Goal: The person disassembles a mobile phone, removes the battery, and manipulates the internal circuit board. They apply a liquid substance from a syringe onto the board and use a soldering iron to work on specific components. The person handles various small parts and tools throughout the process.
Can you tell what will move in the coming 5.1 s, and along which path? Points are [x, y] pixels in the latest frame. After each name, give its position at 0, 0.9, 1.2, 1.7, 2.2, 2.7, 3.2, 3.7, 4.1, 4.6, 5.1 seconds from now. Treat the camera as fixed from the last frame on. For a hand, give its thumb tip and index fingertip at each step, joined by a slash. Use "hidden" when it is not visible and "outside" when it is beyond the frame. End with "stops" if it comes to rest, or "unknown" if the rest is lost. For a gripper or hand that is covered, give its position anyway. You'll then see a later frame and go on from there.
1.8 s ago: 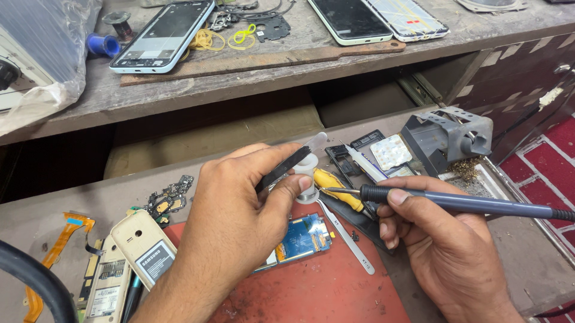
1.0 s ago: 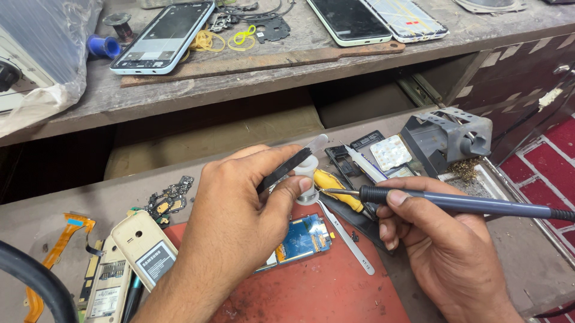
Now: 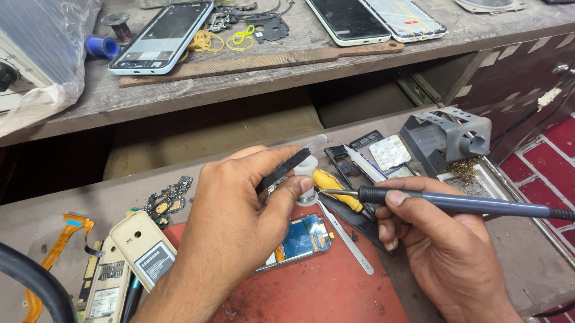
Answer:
blue-grey soldering iron: [449, 202] [449, 203] [450, 203] [450, 202] [450, 202] [450, 202] [452, 200] [454, 200] [451, 199] [446, 198] [424, 207]
black tweezers with silver end: [287, 166] [287, 164] [286, 164] [288, 165] [287, 164] [286, 163] [290, 135] [262, 142] [222, 163] [212, 157] [235, 247]
white solder wire spool: [305, 179] [305, 178] [305, 178] [306, 179] [306, 178] [305, 176] [292, 152] [263, 162] [224, 182] [223, 189] [223, 189]
left hand: [302, 181]/[298, 155] [303, 182]/[296, 152] [302, 180]/[296, 152] [306, 182]/[299, 153] [305, 181]/[298, 153] [303, 177]/[297, 152] [289, 155]/[291, 138] [263, 166]/[257, 144] [221, 190]/[214, 165] [217, 182]/[214, 152] [259, 256]/[252, 234]
right hand: [403, 197]/[384, 189] [402, 198]/[381, 189] [403, 197]/[382, 188] [402, 197]/[382, 188] [402, 197]/[381, 189] [402, 197]/[382, 188] [408, 193]/[393, 180] [409, 194]/[393, 179] [406, 193]/[391, 178] [406, 193]/[391, 178] [391, 208]/[377, 190]

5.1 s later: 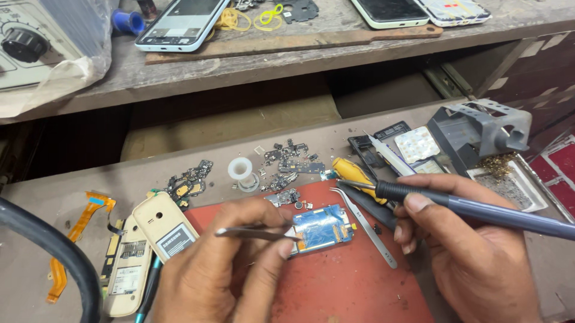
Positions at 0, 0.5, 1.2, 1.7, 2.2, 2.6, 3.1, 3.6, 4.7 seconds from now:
blue-grey soldering iron: [456, 205] [424, 256] [369, 265] [368, 266] [367, 266] [436, 262] [445, 241] [398, 280] [397, 283]
black tweezers with silver end: [256, 233] [287, 285] [283, 292] [286, 288] [296, 259] [297, 256] stops
left hand: [280, 244]/[274, 221] [287, 280]/[287, 269] [286, 296]/[287, 278] [285, 294]/[289, 279] [292, 295]/[290, 283] [292, 293]/[291, 283] [293, 295]/[293, 283] stops
right hand: [420, 204]/[404, 184] [373, 237]/[362, 204] [345, 249]/[330, 227] [345, 250]/[330, 228] [346, 250]/[330, 226] [384, 255]/[373, 214] [403, 233]/[380, 223] [360, 279]/[356, 252] [360, 277]/[357, 252]

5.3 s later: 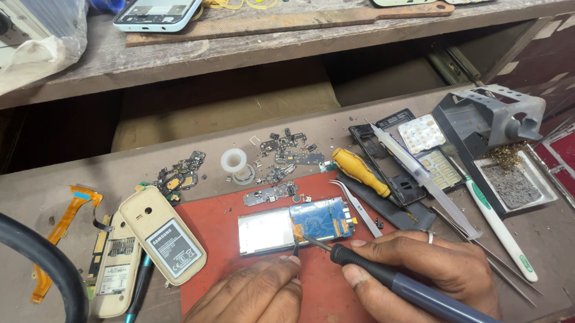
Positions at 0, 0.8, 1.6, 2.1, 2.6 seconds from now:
blue-grey soldering iron: [400, 283] [394, 285] [386, 290] stops

